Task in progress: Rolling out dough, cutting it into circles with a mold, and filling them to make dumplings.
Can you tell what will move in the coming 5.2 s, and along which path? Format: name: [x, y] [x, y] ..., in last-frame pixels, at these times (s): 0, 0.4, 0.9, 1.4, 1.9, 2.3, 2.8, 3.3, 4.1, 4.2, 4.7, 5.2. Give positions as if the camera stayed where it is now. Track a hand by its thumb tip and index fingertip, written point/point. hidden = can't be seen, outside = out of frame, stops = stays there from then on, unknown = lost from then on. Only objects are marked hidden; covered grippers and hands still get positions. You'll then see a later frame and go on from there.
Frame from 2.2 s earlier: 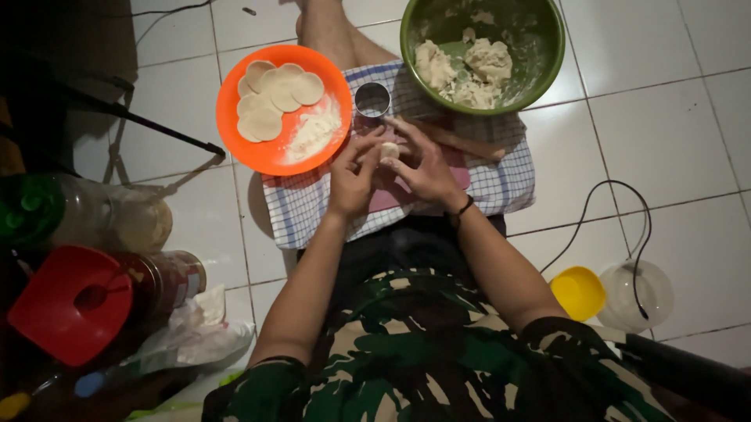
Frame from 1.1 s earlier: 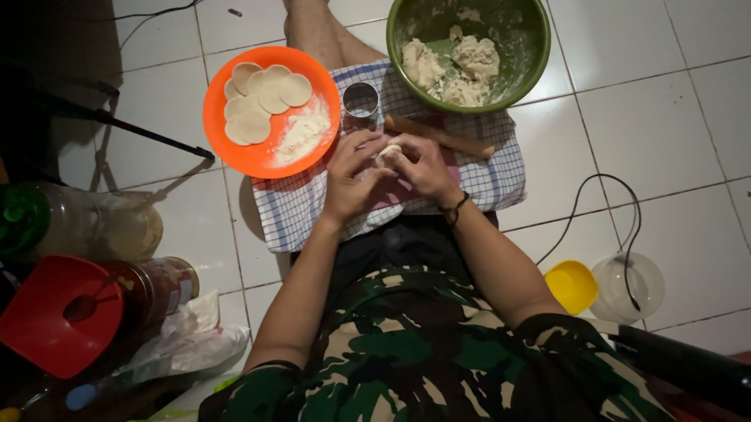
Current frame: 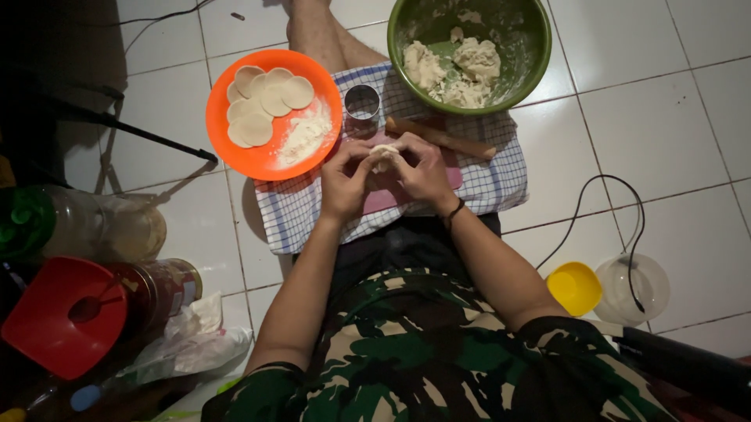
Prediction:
left hand: [380, 156]/[376, 154] [374, 149]/[373, 147] [385, 163]/[379, 143] [382, 154]/[362, 126] [379, 155]/[371, 136] [389, 160]/[377, 136] [385, 160]/[377, 140] [380, 156]/[368, 136] [380, 155]/[374, 151] [377, 153]/[371, 151] [375, 149]/[366, 140] [377, 154]/[364, 132]
right hand: [385, 155]/[384, 153] [378, 154]/[377, 143] [376, 157]/[378, 151] [387, 143]/[386, 141] [387, 148]/[384, 145] [386, 147]/[383, 143] [381, 156]/[380, 150] [381, 152]/[381, 143] [380, 157]/[378, 145] [379, 158]/[379, 146] [375, 157]/[384, 124] [374, 159]/[379, 126]

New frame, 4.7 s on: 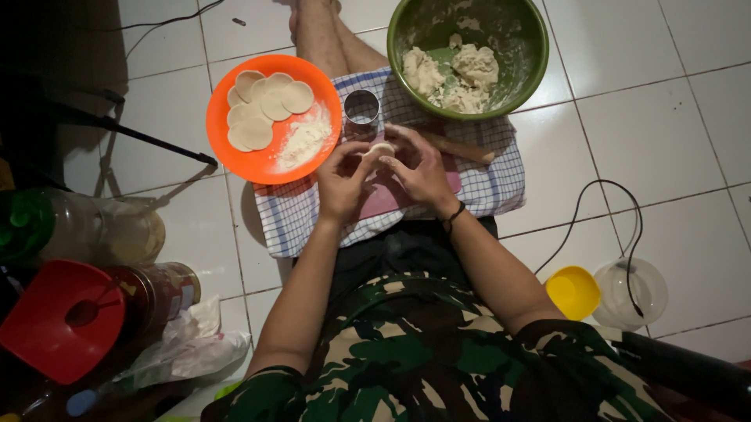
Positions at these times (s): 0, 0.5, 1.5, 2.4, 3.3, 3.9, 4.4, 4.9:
small piece of dough: [381, 150] [374, 153] [375, 166] [368, 160] [376, 163] [374, 147] [384, 152] [370, 149]
left hand: [374, 152]/[365, 144] [376, 158]/[362, 136] [386, 165]/[382, 151] [368, 152]/[373, 144] [369, 154]/[368, 148] [352, 151]/[353, 131] [372, 157]/[373, 145] [363, 151]/[361, 144]
right hand: [374, 160]/[383, 128] [372, 162]/[377, 130] [375, 177]/[362, 147] [371, 168]/[367, 140] [370, 173]/[375, 134] [370, 176]/[383, 118] [374, 175]/[378, 131] [368, 176]/[375, 123]

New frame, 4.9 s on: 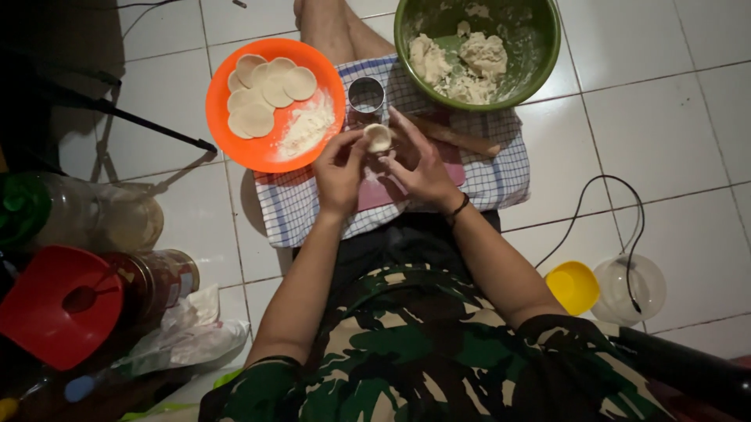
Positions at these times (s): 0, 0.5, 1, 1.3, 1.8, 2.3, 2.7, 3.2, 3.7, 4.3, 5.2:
small piece of dough: [377, 138] [379, 147] [382, 148] [381, 150] [383, 146] [384, 145] [381, 148] [387, 154] [378, 147] [381, 149] [395, 138]
left hand: [369, 140]/[367, 132] [375, 150]/[374, 139] [385, 157]/[374, 133] [378, 150]/[373, 145] [380, 149]/[373, 135] [372, 150]/[369, 143] [382, 151]/[376, 141] [374, 156]/[371, 153] [385, 147]/[380, 140] [386, 155]/[384, 141] [399, 139]/[394, 114]
right hand: [373, 165]/[383, 111] [383, 155]/[382, 126] [385, 152]/[384, 134] [383, 153]/[384, 142] [387, 150]/[387, 140] [382, 158]/[384, 149] [379, 161]/[382, 137] [384, 161]/[382, 153] [383, 157]/[383, 145] [383, 157]/[379, 142] [392, 148]/[398, 131]

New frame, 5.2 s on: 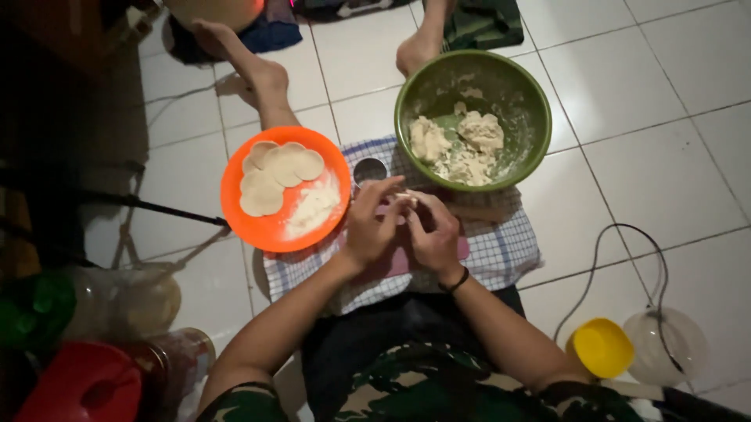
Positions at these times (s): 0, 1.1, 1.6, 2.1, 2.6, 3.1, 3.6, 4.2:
small piece of dough: [404, 200] [394, 196] [381, 196] [380, 186] [374, 188] [371, 181] [369, 185] [366, 187]
left hand: [408, 201]/[401, 178] [393, 196]/[392, 187] [382, 195]/[379, 189] [377, 190]/[371, 175] [384, 194]/[379, 175] [373, 181]/[372, 169] [368, 179]/[371, 174] [373, 185]/[372, 166]
right hand: [401, 209]/[406, 193] [398, 200]/[397, 193] [382, 195]/[381, 192] [380, 197]/[396, 159] [376, 202]/[380, 166] [371, 196]/[378, 162] [363, 205]/[376, 162] [376, 198]/[380, 162]

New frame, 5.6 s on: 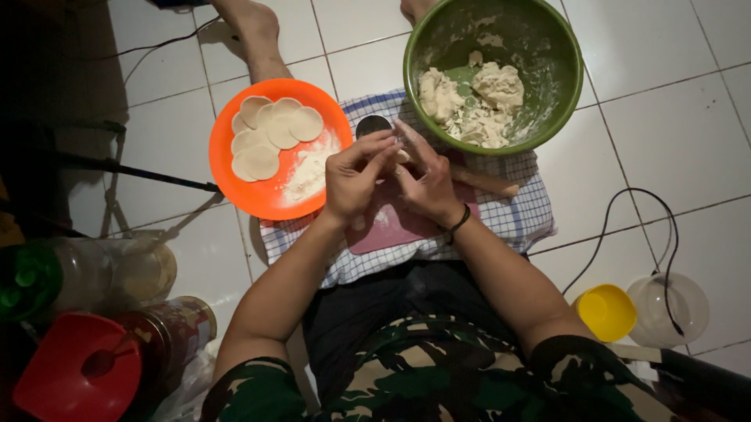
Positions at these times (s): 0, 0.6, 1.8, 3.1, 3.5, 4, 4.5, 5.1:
small piece of dough: [398, 156] [393, 148] [387, 152] [392, 159] [386, 161] [378, 150] [381, 146] [399, 156]
left hand: [394, 152]/[396, 143] [381, 141]/[385, 118] [383, 144]/[388, 134] [400, 163]/[397, 148] [390, 153]/[386, 142] [358, 135]/[368, 116] [368, 148]/[367, 111] [390, 159]/[393, 156]
right hand: [388, 164]/[391, 121] [389, 156]/[407, 117] [377, 174]/[400, 117] [385, 177]/[385, 122] [382, 177]/[385, 125] [381, 174]/[399, 128] [388, 169]/[391, 150] [404, 152]/[405, 155]

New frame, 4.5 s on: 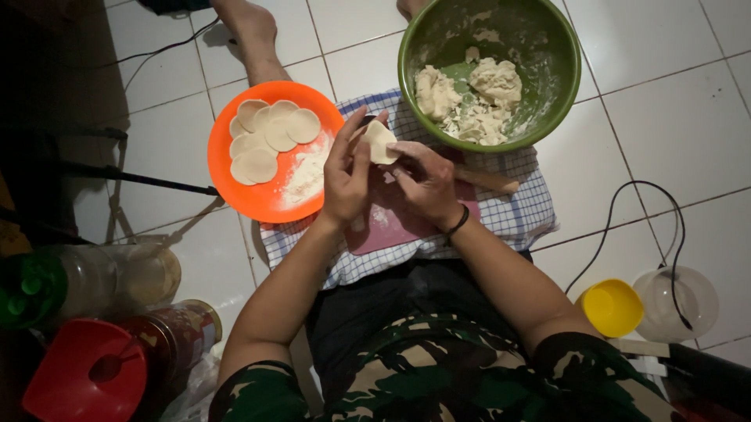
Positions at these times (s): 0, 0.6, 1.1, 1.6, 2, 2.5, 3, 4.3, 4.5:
small piece of dough: [380, 142] [398, 151] [396, 151] [389, 157] [396, 154] [388, 156] [394, 158] [392, 150] [400, 155]
left hand: [367, 145]/[365, 106] [390, 155]/[393, 151] [393, 159]/[391, 137] [382, 148]/[385, 144] [395, 163]/[392, 139] [381, 151]/[381, 144] [396, 161]/[394, 148] [378, 150]/[387, 138] [388, 158]/[394, 147]
right hand: [389, 164]/[390, 145] [404, 148]/[405, 151] [396, 154]/[397, 155] [380, 168]/[390, 149] [393, 155]/[399, 151] [381, 168]/[403, 123] [394, 165]/[402, 130] [383, 167]/[395, 129] [397, 156]/[397, 142]

